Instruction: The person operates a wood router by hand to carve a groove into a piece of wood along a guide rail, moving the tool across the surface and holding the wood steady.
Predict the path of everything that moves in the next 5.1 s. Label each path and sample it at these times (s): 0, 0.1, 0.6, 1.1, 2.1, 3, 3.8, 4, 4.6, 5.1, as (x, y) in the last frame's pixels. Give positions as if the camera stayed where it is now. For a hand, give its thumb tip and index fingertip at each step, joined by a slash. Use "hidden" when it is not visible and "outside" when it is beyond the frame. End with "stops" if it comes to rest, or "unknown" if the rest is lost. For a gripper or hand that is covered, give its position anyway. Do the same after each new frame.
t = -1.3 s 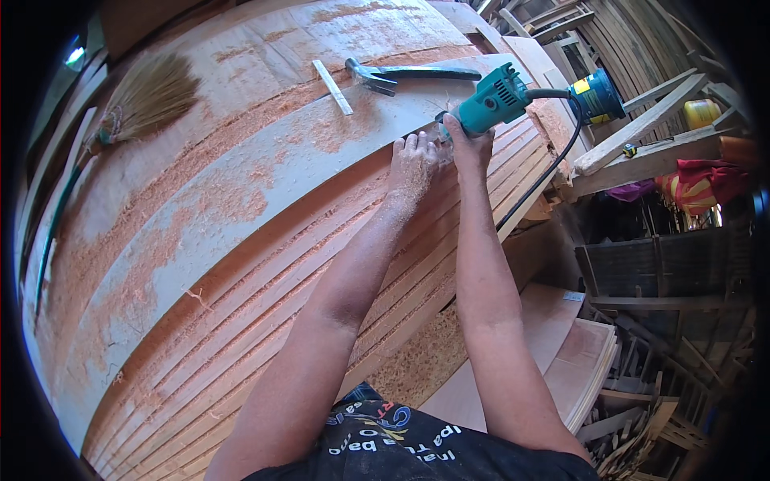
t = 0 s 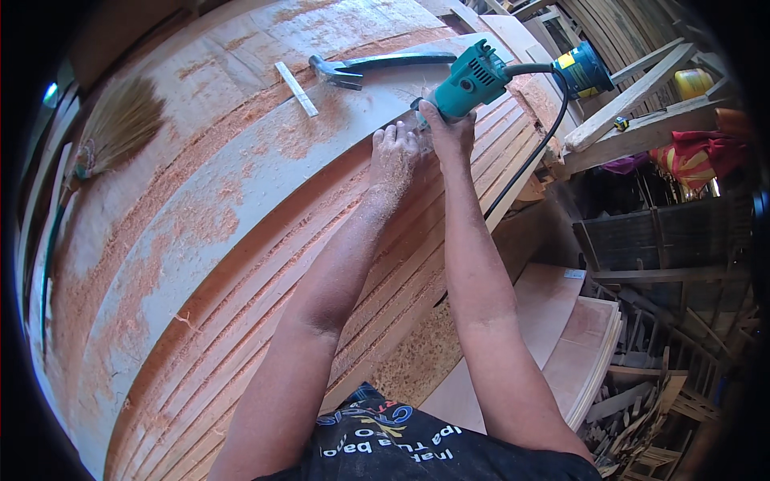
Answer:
teal corded wood router: (466, 85) (468, 84) (476, 82) (475, 82) (481, 77) (489, 72) (493, 70) (501, 68) (503, 66) (507, 63)
left hand: (409, 143)/(407, 129) (410, 143)/(408, 126) (423, 141)/(416, 122) (430, 141)/(419, 120) (443, 136)/(430, 113) (451, 128)/(441, 108) (458, 122)/(447, 104) (464, 120)/(453, 103) (470, 117)/(456, 98) (472, 110)/(462, 94)
right hand: (422, 104)/(455, 102) (424, 102)/(456, 100) (432, 97)/(463, 94) (435, 96)/(469, 96) (446, 90)/(475, 92) (455, 83)/(482, 87) (460, 79)/(483, 85) (466, 80)/(486, 81) (470, 77)/(489, 80) (474, 74)/(492, 77)

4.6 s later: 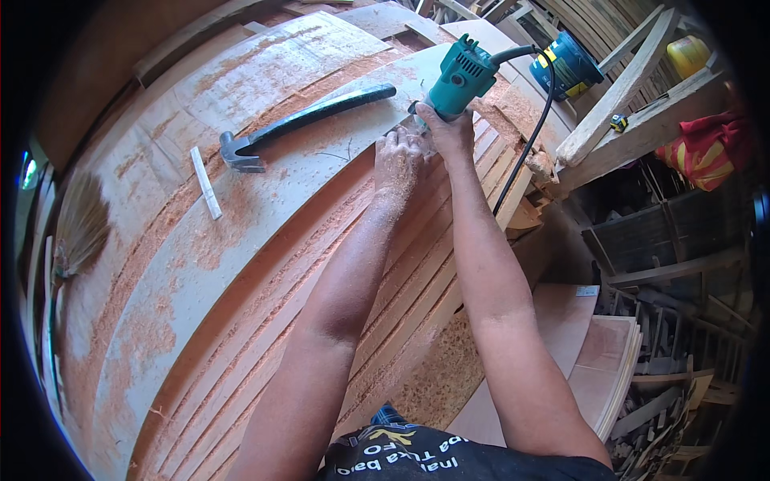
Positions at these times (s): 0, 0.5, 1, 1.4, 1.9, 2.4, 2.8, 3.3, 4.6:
teal corded wood router: (458, 82) (464, 77) (477, 74) (480, 72) (470, 71) (467, 73) (473, 72) (478, 69) (488, 64)
left hand: (426, 155)/(407, 135) (430, 145)/(415, 127) (433, 134)/(426, 120) (438, 129)/(428, 116) (400, 213)/(388, 180) (418, 186)/(405, 155) (447, 155)/(429, 124) (453, 150)/(436, 119) (466, 141)/(447, 110)
right hand: (418, 106)/(446, 103) (425, 100)/(451, 97) (438, 95)/(454, 90) (443, 88)/(452, 84) (436, 91)/(453, 91) (430, 93)/(451, 94) (438, 91)/(453, 89) (444, 86)/(452, 85) (454, 80)/(460, 79)

